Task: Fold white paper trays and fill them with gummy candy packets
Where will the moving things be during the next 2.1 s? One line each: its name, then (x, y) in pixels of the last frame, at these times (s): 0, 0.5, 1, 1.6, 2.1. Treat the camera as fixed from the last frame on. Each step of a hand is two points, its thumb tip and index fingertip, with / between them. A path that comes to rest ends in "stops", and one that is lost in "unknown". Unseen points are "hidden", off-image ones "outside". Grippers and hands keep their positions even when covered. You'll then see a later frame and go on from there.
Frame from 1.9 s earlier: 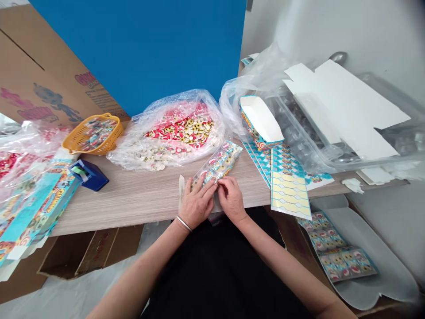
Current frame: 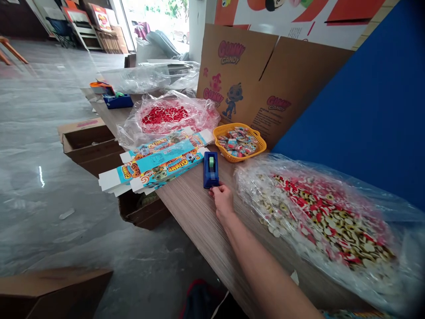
right hand: (206, 187)/(209, 191) (367, 313)/(359, 313) outside outside outside

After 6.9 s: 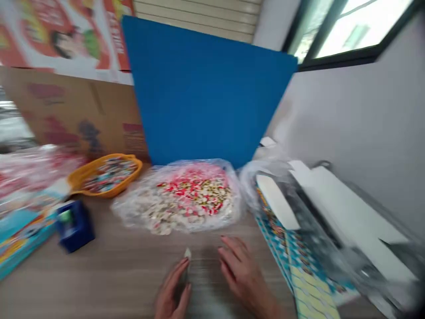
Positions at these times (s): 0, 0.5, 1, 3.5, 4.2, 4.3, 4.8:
white paper tray with blue edges: (277, 202) (277, 202) (283, 201) (182, 264) stops
orange plastic basket of candy packets: (105, 175) (105, 175) (105, 175) (270, 252) (275, 249) stops
right hand: (231, 259)/(223, 251) (296, 253)/(288, 244) (284, 227)/(280, 228) (302, 249)/(290, 243) (290, 251)/(285, 234) (294, 246)/(289, 236) (274, 222)/(273, 224)

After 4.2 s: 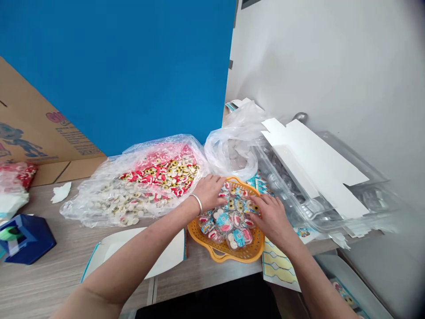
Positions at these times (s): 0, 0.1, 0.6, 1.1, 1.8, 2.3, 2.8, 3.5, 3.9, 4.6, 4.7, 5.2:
stack of gummy candy packets: hidden hidden (230, 202) (229, 216) (223, 208) (223, 212) (212, 206) (214, 204) (213, 203) (205, 203) (205, 203) (199, 204)
left hand: (225, 201)/(228, 182) (226, 200)/(228, 186) (223, 209)/(232, 196) (235, 229)/(237, 214) (229, 212)/(225, 198) (226, 208)/(225, 201) (218, 202)/(215, 196) (213, 201)/(217, 192) (209, 199)/(216, 193) (207, 200)/(205, 191) (209, 201)/(207, 192) (207, 207)/(205, 201)
right hand: (251, 213)/(247, 199) (253, 208)/(249, 201) (231, 192)/(231, 193) (230, 207)/(228, 199) (230, 200)/(226, 192) (237, 193)/(233, 184) (237, 196)/(235, 192) (233, 211)/(230, 206) (230, 216)/(226, 215) (237, 199)/(232, 193) (238, 199)/(231, 193) (224, 212)/(225, 200)

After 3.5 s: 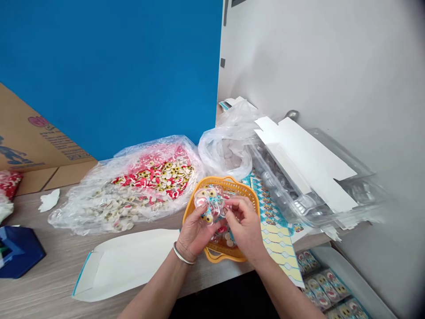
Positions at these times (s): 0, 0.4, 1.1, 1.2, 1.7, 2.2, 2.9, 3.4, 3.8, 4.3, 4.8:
stack of gummy candy packets: (209, 206) (207, 205) (200, 205) (200, 204) (193, 207) (198, 217) (105, 263) (110, 272) (100, 275) (103, 267) (99, 265)
left hand: (208, 203)/(211, 193) (203, 200)/(211, 194) (202, 202)/(200, 192) (204, 202)/(202, 193) (201, 209)/(199, 202) (202, 219)/(205, 208) (114, 274)/(104, 239) (67, 272)/(77, 246) (100, 304)/(92, 258) (112, 275)/(89, 249) (102, 273)/(90, 251)
right hand: (228, 211)/(224, 207) (225, 217)/(221, 216) (232, 198)/(227, 192) (232, 199)/(226, 193) (220, 212)/(220, 200) (219, 210)/(216, 205) (92, 267)/(113, 242) (100, 254)/(112, 248) (105, 254)/(118, 249) (106, 256)/(117, 249) (104, 264)/(112, 250)

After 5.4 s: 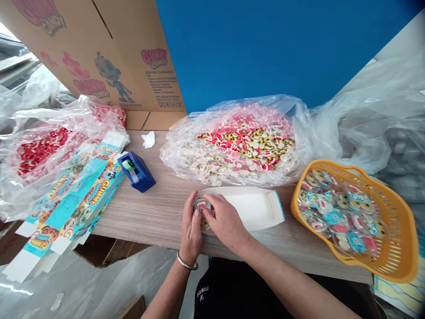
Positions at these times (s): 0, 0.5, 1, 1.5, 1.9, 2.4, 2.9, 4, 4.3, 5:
left hand: (196, 209)/(196, 193) (202, 212)/(198, 195) (201, 211)/(200, 194) (202, 212)/(203, 197) (201, 211)/(201, 196) (200, 212)/(195, 194) (194, 215)/(188, 197) (374, 201)/(350, 188) (356, 198)/(334, 183) (352, 184)/(358, 184)
right hand: (204, 208)/(201, 196) (204, 202)/(208, 197) (216, 205)/(216, 204) (213, 222)/(211, 210) (210, 226)/(212, 226) (215, 229)/(216, 225) (214, 231)/(218, 225) (351, 203)/(345, 198) (337, 180)/(327, 175) (343, 209)/(335, 189)

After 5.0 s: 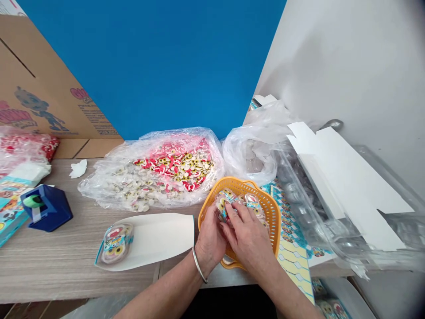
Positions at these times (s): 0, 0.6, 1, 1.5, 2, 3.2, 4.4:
stack of gummy candy packets: (224, 206) (206, 218) (209, 217) (211, 216) (205, 214) (203, 215) (183, 238)
left hand: (220, 200)/(229, 199) (213, 209)/(207, 199) (215, 207)/(207, 194) (209, 205)/(207, 192) (203, 202)/(202, 192) (197, 203)/(201, 199) (176, 230)/(186, 209)
right hand: (227, 221)/(225, 203) (228, 197)/(218, 194) (231, 194)/(229, 193) (223, 204)/(220, 196) (225, 208)/(221, 196) (231, 219)/(236, 211) (189, 232)/(191, 213)

